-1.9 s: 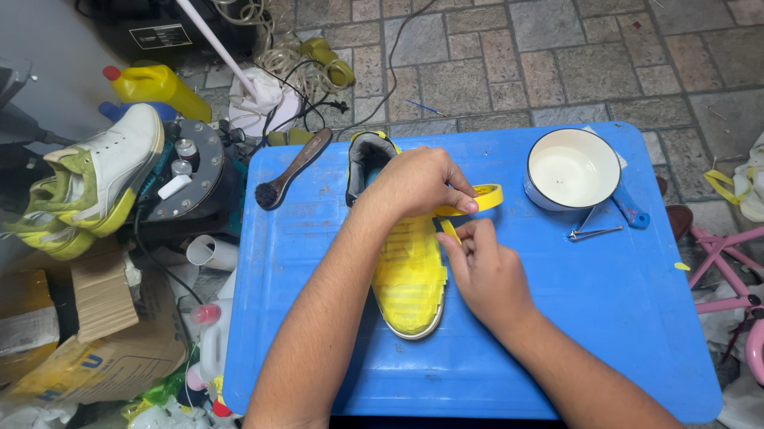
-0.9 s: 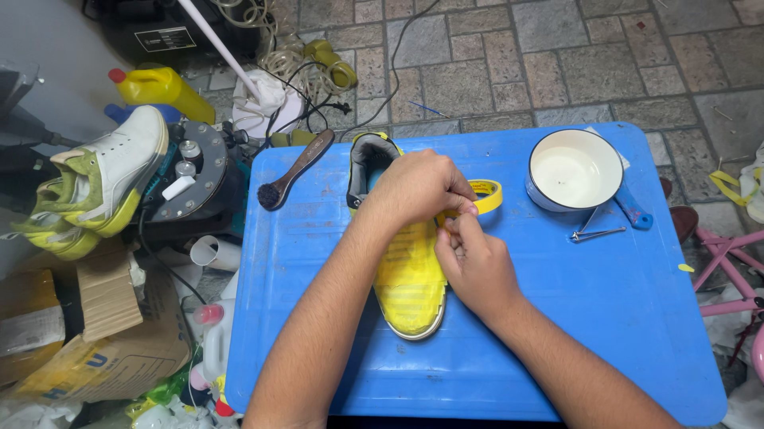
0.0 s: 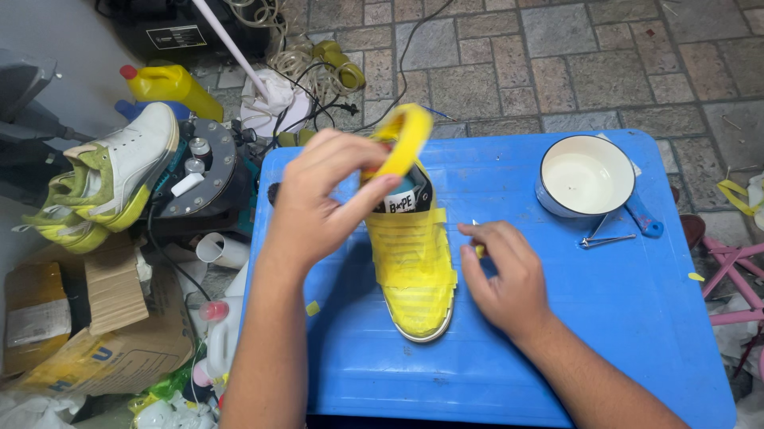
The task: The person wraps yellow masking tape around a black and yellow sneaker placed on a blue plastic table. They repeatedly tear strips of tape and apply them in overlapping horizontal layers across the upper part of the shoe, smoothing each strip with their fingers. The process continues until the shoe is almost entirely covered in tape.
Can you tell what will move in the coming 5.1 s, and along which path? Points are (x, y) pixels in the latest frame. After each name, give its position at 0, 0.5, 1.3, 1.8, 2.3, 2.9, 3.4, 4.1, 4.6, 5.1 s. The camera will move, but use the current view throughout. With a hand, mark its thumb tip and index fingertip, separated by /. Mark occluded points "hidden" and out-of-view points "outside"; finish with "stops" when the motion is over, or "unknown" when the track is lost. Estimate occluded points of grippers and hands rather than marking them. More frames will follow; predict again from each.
yellow masking tape roll: (398, 145) (327, 200) (327, 194) (320, 180) (471, 264) (478, 271) (466, 233) (438, 241) (448, 230) (453, 228)
left hand: (387, 186)/(379, 169) (334, 207)/(321, 204) (323, 204)/(320, 200) (300, 201)/(307, 192) (439, 301)/(417, 242) (416, 260)/(396, 233) (333, 212)/(301, 212) (329, 192)/(307, 195) (347, 190)/(329, 197) (350, 192)/(346, 194)
right hand: (468, 251)/(465, 230) (425, 272)/(433, 214) (408, 268)/(397, 237) (410, 257)/(410, 232) (463, 233)/(459, 223) (457, 242)/(464, 223) (482, 214)/(484, 215) (466, 237)/(469, 229) (473, 230)/(477, 214) (460, 222)/(477, 217)

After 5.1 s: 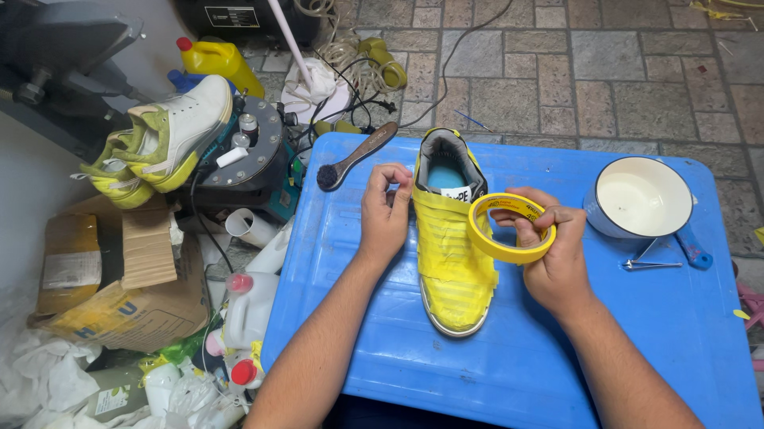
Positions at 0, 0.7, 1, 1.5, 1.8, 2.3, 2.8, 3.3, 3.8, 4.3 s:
yellow masking tape roll: (511, 228) (516, 223) (528, 218) (529, 216) (526, 220) (529, 212) (545, 215) (545, 207) (537, 199) (534, 193)
black sneaker covered in yellow tape: (452, 235) (456, 235) (457, 237) (460, 237) (461, 237) (472, 238) (490, 242) stops
small yellow cutter blade: (524, 251) (524, 251) (524, 251) (524, 251) (524, 251) (524, 251) (524, 251) (520, 248) (520, 254) (523, 222)
left hand: (409, 179)/(405, 180) (443, 196)/(443, 186) (443, 198)/(443, 188) (454, 205)/(446, 186) (477, 217)/(476, 181) (493, 212)/(480, 187) (536, 229)/(543, 209) (530, 221)/(536, 202) (528, 212)/(528, 194) (528, 204)/(522, 189)
right hand: (519, 223)/(539, 220) (533, 215)/(539, 210) (548, 220)/(551, 206) (542, 210)/(547, 206) (522, 214)/(537, 211) (537, 208)/(547, 206) (537, 209)/(549, 206) (518, 267)/(539, 257) (518, 263)/(525, 253) (516, 231)/(525, 231)

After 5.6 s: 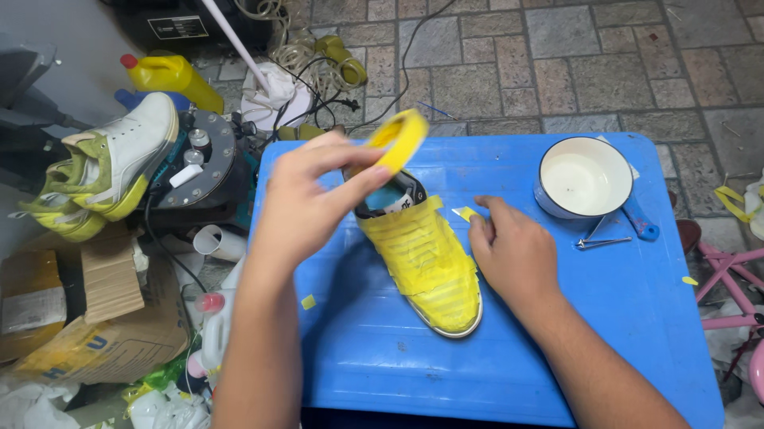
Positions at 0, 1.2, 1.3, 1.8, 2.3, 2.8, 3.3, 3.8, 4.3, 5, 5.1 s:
yellow masking tape roll: (392, 148) (318, 278) (318, 278) (318, 278) (318, 278) (318, 255) (435, 260) (481, 245) (451, 258) (450, 230) (453, 228)
black sneaker covered in yellow tape: (418, 248) (406, 246) (408, 247) (398, 245) stops
left hand: (379, 180)/(375, 162) (403, 231)/(399, 188) (379, 242)/(383, 198) (367, 242)/(381, 207) (348, 211)/(338, 192) (334, 270)/(324, 249) (408, 279)/(404, 242) (434, 248)/(433, 222) (405, 235)/(377, 205) (341, 211)/(322, 195) (344, 210)/(323, 195)
right hand: (476, 224)/(480, 205) (426, 250)/(428, 206) (425, 251)/(429, 202) (428, 247)/(411, 216) (421, 265)/(435, 200) (422, 257)/(462, 194) (451, 249)/(448, 232) (472, 224)/(501, 195) (454, 235)/(457, 225) (460, 225)/(482, 225) (462, 221)/(489, 220)

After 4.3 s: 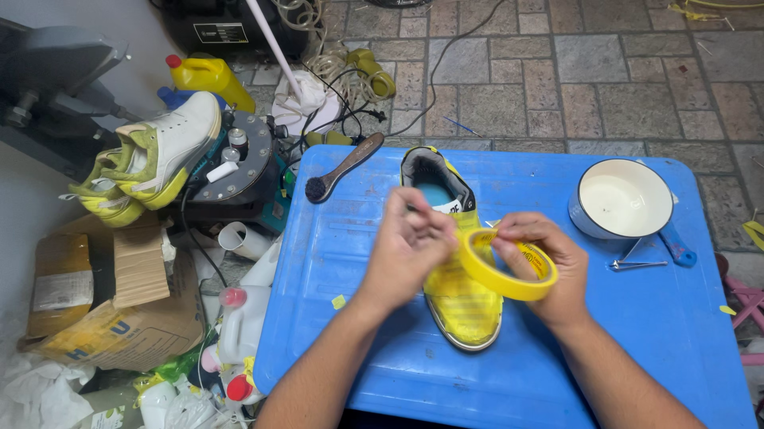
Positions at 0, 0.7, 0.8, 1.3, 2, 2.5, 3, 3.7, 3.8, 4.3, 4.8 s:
yellow masking tape roll: (509, 263) (507, 236) (510, 235) (514, 228) (521, 224) (528, 219) (524, 215) (519, 207) (517, 206) (529, 205) (524, 202)
left hand: (453, 239)/(427, 207) (386, 211)/(369, 194) (389, 211)/(370, 194) (391, 209)/(375, 195) (432, 208)/(433, 181) (450, 213)/(444, 206) (442, 217)/(438, 213) (484, 212)/(460, 199) (491, 207)/(487, 175) (525, 221)/(522, 202) (521, 215)/(515, 198)
right hand: (498, 245)/(504, 235) (507, 235)/(530, 236) (509, 231)/(538, 232) (523, 222)/(542, 222) (527, 216)/(550, 215) (540, 210)/(556, 211) (540, 222)/(554, 210) (536, 220)/(543, 204) (536, 219)/(542, 201) (508, 250)/(531, 232) (503, 247)/(515, 233)

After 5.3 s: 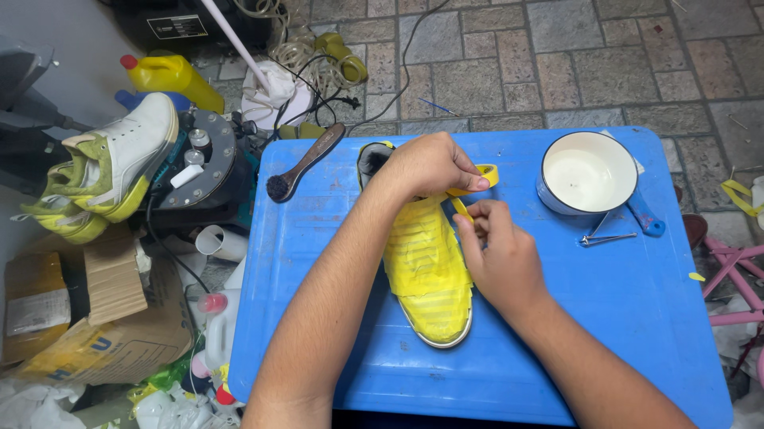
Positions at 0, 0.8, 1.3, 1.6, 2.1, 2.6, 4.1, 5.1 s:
yellow masking tape roll: (474, 180) (478, 166) (365, 170) (317, 239) (325, 250) (325, 250) (399, 302) (478, 230)
black sneaker covered in yellow tape: (419, 245) (419, 245) (419, 245) (405, 248) (397, 249) (402, 248) (363, 257) (363, 257)
small yellow cutter blade: (462, 211) (461, 211) (473, 219) (482, 225) stops
left hand: (487, 190)/(474, 177) (485, 175)/(477, 165) (363, 184)/(364, 178) (347, 252)/(330, 249) (353, 218)/(352, 210) (359, 218)/(361, 203) (409, 276)/(400, 256) (407, 257)/(406, 238)
right hand: (458, 221)/(475, 211) (457, 216)/(468, 211) (469, 228)/(478, 226) (420, 256)/(428, 224) (423, 249)/(429, 201) (429, 251)/(438, 190) (427, 289)/(414, 270) (469, 236)/(481, 213)

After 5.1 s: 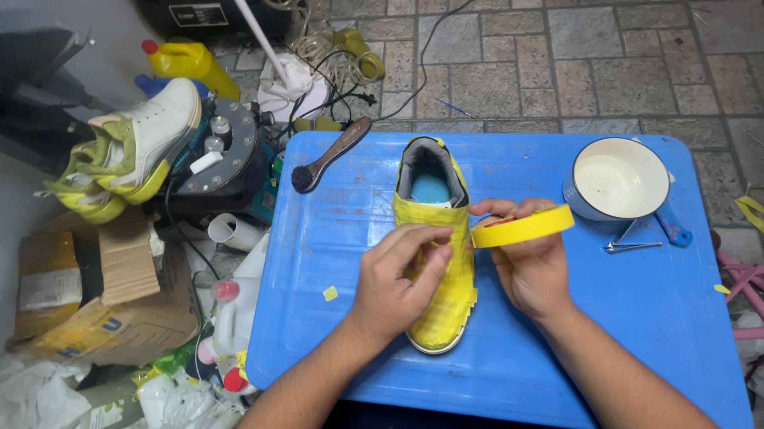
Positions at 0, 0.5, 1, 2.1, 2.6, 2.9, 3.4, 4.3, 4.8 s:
yellow masking tape roll: (523, 226) (516, 272) (512, 221) (500, 228) (506, 231) (522, 223) (512, 229) (512, 221) (522, 216)
black sneaker covered in yellow tape: (436, 242) (436, 242) (436, 242) (436, 242) (444, 249) (444, 249) (436, 263) (442, 266) (438, 275)
left hand: (443, 250)/(443, 231) (453, 258)/(458, 254) (379, 196)/(378, 201) (408, 206)/(406, 168) (434, 208)/(436, 193) (444, 222)/(429, 203) (430, 239)/(416, 224) (465, 235)/(447, 227) (506, 245)/(503, 207)
right hand: (503, 234)/(517, 212) (500, 246)/(536, 241) (528, 216)/(541, 207) (494, 232)/(536, 183) (514, 209)/(510, 201) (536, 198)/(530, 191) (524, 217)/(510, 210) (525, 213)/(516, 206) (523, 206)/(514, 201)

